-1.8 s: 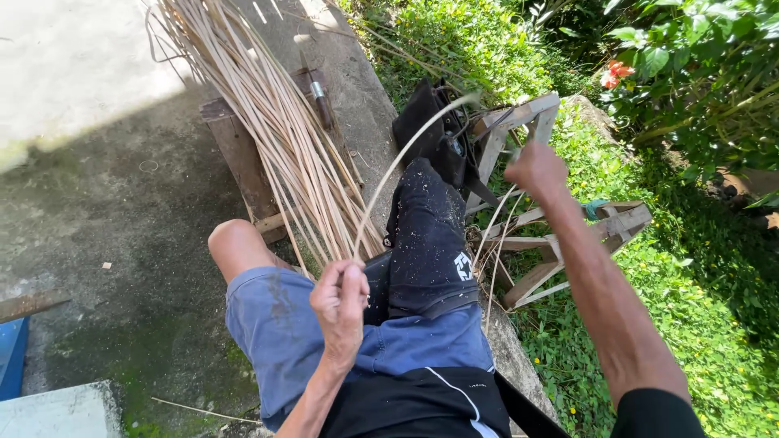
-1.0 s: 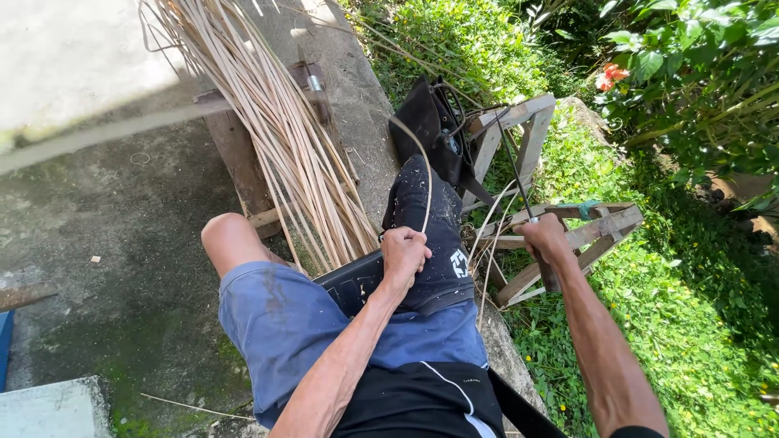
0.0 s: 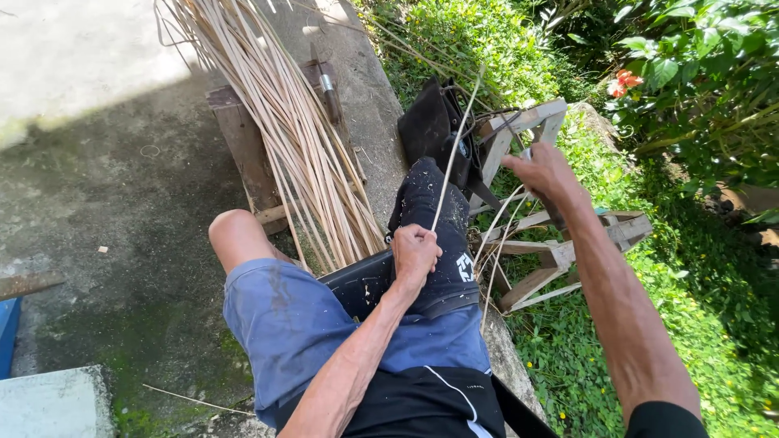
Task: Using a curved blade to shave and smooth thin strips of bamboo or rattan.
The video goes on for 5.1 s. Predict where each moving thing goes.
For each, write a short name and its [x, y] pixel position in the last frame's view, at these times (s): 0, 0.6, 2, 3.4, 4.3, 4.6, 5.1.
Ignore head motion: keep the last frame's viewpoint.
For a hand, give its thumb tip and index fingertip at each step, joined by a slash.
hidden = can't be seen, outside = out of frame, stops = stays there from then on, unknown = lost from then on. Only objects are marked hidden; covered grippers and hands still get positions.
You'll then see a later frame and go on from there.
long curved knife with wooden handle: [520, 145] [447, 205] [430, 228] [428, 235] [429, 231] [428, 234] [435, 225]
thin rattan strip: [456, 146] [457, 180] [464, 165] [458, 186] [445, 211] [442, 223] [442, 224]
left hand: [433, 232]/[437, 240] [422, 250]/[427, 259] [435, 243]/[444, 250] [424, 285]/[432, 292] [391, 360]/[400, 373] [389, 368]/[399, 379] [378, 386]/[388, 397]
right hand: [505, 163]/[525, 181] [481, 245]/[492, 241] [475, 252]/[481, 239] [471, 258]/[476, 244] [473, 256]/[477, 243] [472, 254]/[476, 241] [476, 248]/[481, 241]

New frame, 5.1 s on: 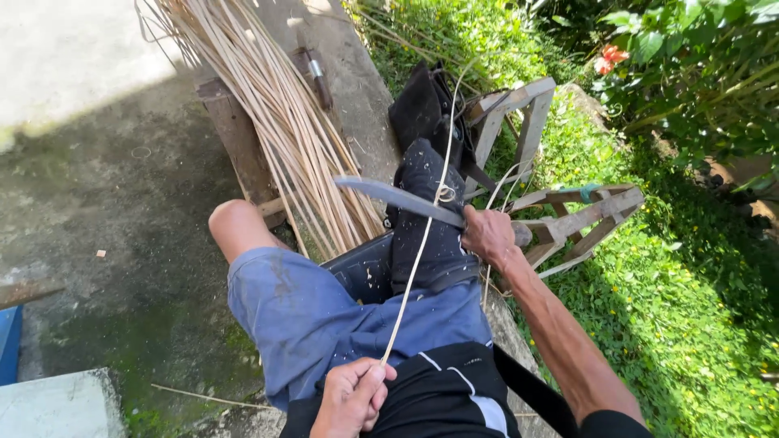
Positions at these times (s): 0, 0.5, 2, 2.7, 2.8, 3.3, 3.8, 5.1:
long curved knife with wooden handle: [428, 209] [422, 223] [484, 173] [463, 119] [475, 108] [518, 1] [510, 155] [423, 223]
thin rattan strip: [435, 204] [445, 200] [436, 181] [434, 176] [440, 167] [445, 120] [444, 151] [453, 163]
left hand: [381, 365]/[392, 375] [393, 333]/[403, 344] [371, 333]/[384, 342] [387, 307]/[394, 315] [391, 291]/[396, 297] [405, 253]/[416, 252] [418, 251]/[422, 259] [421, 262]/[430, 267]
right hand: [470, 229]/[474, 222] [472, 235]/[470, 224] [474, 195]/[484, 207] [438, 181]/[432, 177] [445, 167]/[441, 165] outside/[498, 14] [497, 158]/[499, 165] [469, 245]/[472, 226]

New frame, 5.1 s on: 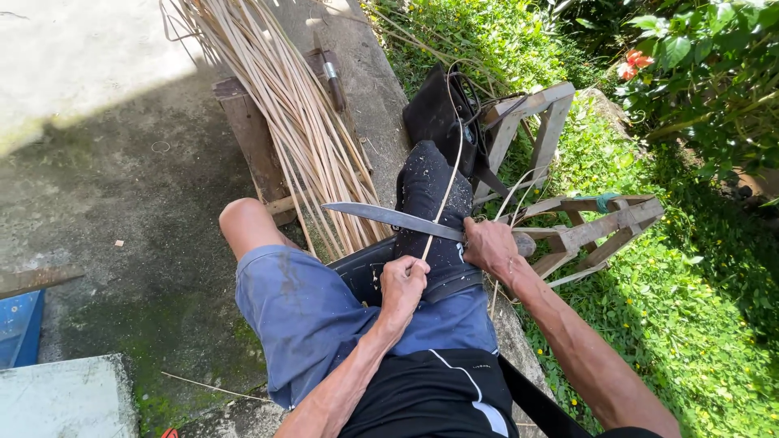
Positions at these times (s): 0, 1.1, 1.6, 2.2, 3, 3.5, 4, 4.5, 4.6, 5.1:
long curved knife with wooden handle: [425, 226] [429, 219] [446, 203] [433, 208] [429, 221] [428, 222] [428, 224] [446, 196] [438, 211] [433, 218]
thin rattan strip: [455, 168] [446, 182] [458, 146] [453, 177] [463, 144] [458, 162] [452, 179] [433, 163] [457, 138] [452, 175]
left hand: [420, 265]/[429, 271] [404, 324]/[413, 334] [433, 238]/[439, 248] [396, 295]/[405, 305] [427, 245]/[435, 248] [420, 280]/[427, 287] [407, 316]/[415, 325] [398, 274]/[405, 282] [419, 245]/[425, 248] [405, 281]/[415, 291]
right hand: [469, 249]/[474, 231] [470, 250]/[476, 235] [478, 227]/[483, 225] [476, 237]/[482, 225] [474, 248]/[476, 231] [470, 247]/[474, 232] [468, 251]/[474, 236] [466, 235]/[473, 227] [464, 237]/[471, 227] [471, 246]/[476, 233]

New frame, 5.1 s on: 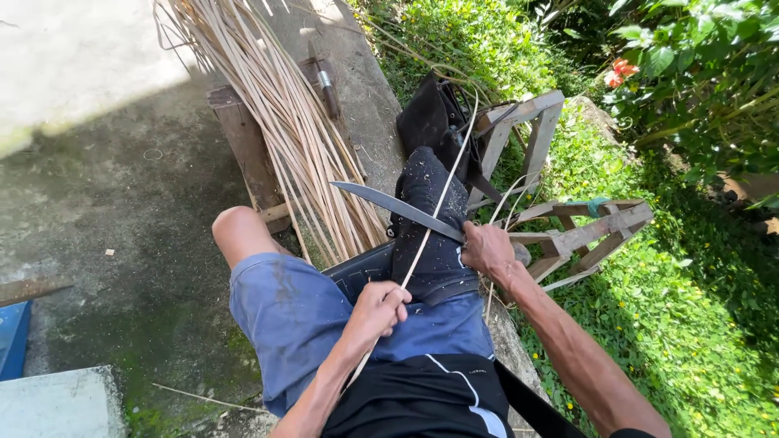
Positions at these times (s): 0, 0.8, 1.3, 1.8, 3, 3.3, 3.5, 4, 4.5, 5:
long curved knife with wooden handle: [430, 223] [427, 228] [424, 229] [429, 226] [419, 233] [419, 233] [419, 240] [421, 229] [422, 230] [425, 225]
thin rattan strip: [449, 180] [457, 155] [452, 171] [442, 193] [453, 181] [451, 181] [455, 171] [443, 179] [445, 187] [433, 209]
left hand: [403, 287]/[412, 296] [422, 267]/[429, 276] [416, 292]/[424, 305] [401, 338]/[406, 353] [402, 305]/[406, 320] [408, 299]/[413, 314] [417, 278]/[422, 292] [409, 302]/[413, 317] [393, 329]/[398, 345] [365, 363]/[371, 381]

